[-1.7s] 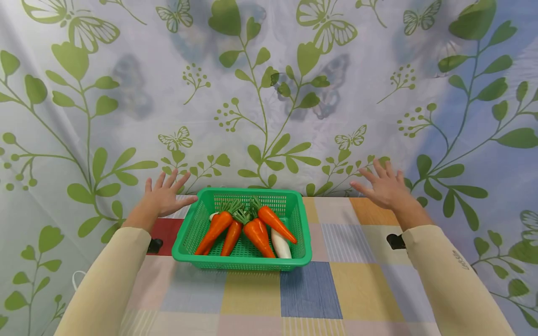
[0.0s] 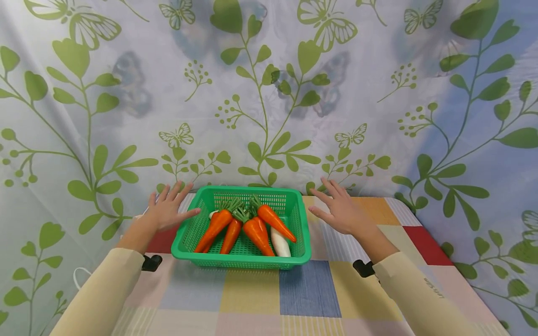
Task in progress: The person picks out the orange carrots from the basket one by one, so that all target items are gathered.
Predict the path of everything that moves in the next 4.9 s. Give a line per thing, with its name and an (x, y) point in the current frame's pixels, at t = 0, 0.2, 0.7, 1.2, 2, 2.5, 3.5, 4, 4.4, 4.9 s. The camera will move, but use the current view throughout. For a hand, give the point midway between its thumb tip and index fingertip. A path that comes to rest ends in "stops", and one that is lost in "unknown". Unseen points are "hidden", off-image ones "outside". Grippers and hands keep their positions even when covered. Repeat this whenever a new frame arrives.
left hand: (198, 198) (198, 200) (195, 201) (193, 203) (190, 208) stops
right hand: (316, 200) (309, 202) (292, 203) (279, 205) (273, 208) (271, 208) (268, 213) stops

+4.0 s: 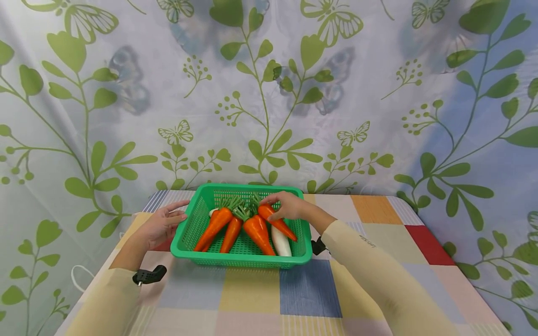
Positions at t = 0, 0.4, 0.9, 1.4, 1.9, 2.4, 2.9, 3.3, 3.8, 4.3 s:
orange carrot: (274, 219) (274, 220) (274, 218) (277, 213) (281, 208) (293, 203) (315, 211) (328, 225) (328, 241) (328, 242)
right hand: (267, 212) (267, 213) (268, 212) (271, 205) (278, 197) (297, 188) (322, 195) (334, 210) (331, 226) (330, 228)

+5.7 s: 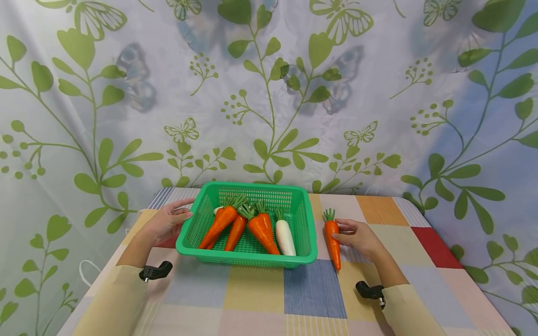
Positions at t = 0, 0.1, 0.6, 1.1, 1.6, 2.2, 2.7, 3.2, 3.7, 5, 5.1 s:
right hand: (337, 230) (337, 230) (338, 230) (339, 226) (335, 220) (314, 216) (290, 217) (270, 221) (257, 226) (255, 230) (256, 230)

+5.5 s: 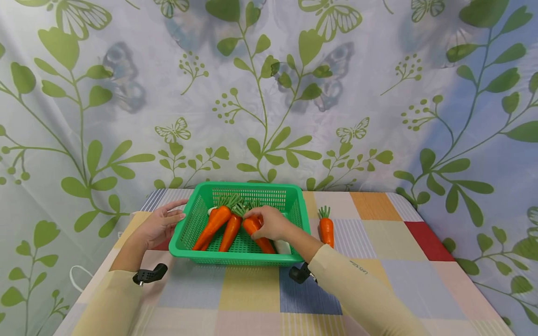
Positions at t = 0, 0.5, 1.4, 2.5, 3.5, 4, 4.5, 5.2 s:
orange carrot: (257, 233) (262, 227) (276, 218) (299, 205) (339, 227) (341, 236) stops
right hand: (251, 230) (256, 220) (273, 204) (307, 189) (345, 210) (345, 221) stops

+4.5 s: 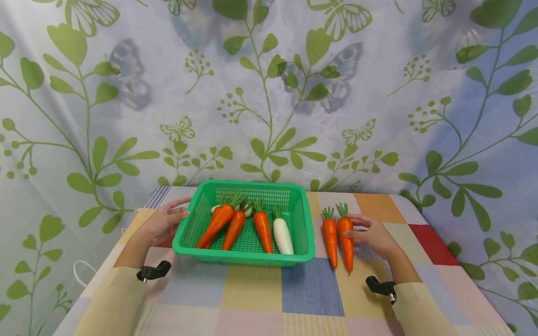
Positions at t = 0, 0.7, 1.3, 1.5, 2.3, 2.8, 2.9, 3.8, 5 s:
right hand: (350, 225) (348, 226) (348, 225) (348, 225) (347, 218) (330, 214) (326, 213) (292, 204) (266, 204)

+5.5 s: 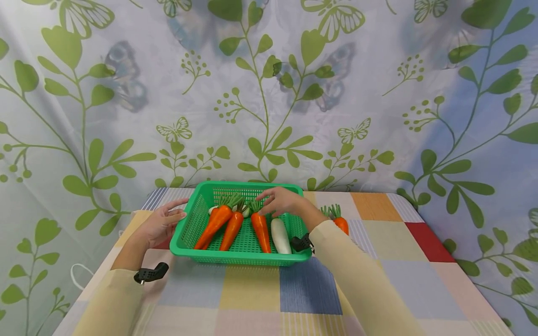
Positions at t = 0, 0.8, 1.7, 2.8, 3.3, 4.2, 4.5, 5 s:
orange carrot: (261, 231) (261, 231) (261, 230) (263, 227) (264, 222) (273, 209) (283, 207) (301, 206)
right hand: (261, 208) (257, 215) (258, 220) (260, 215) (263, 207) (275, 193) (286, 190) (309, 189)

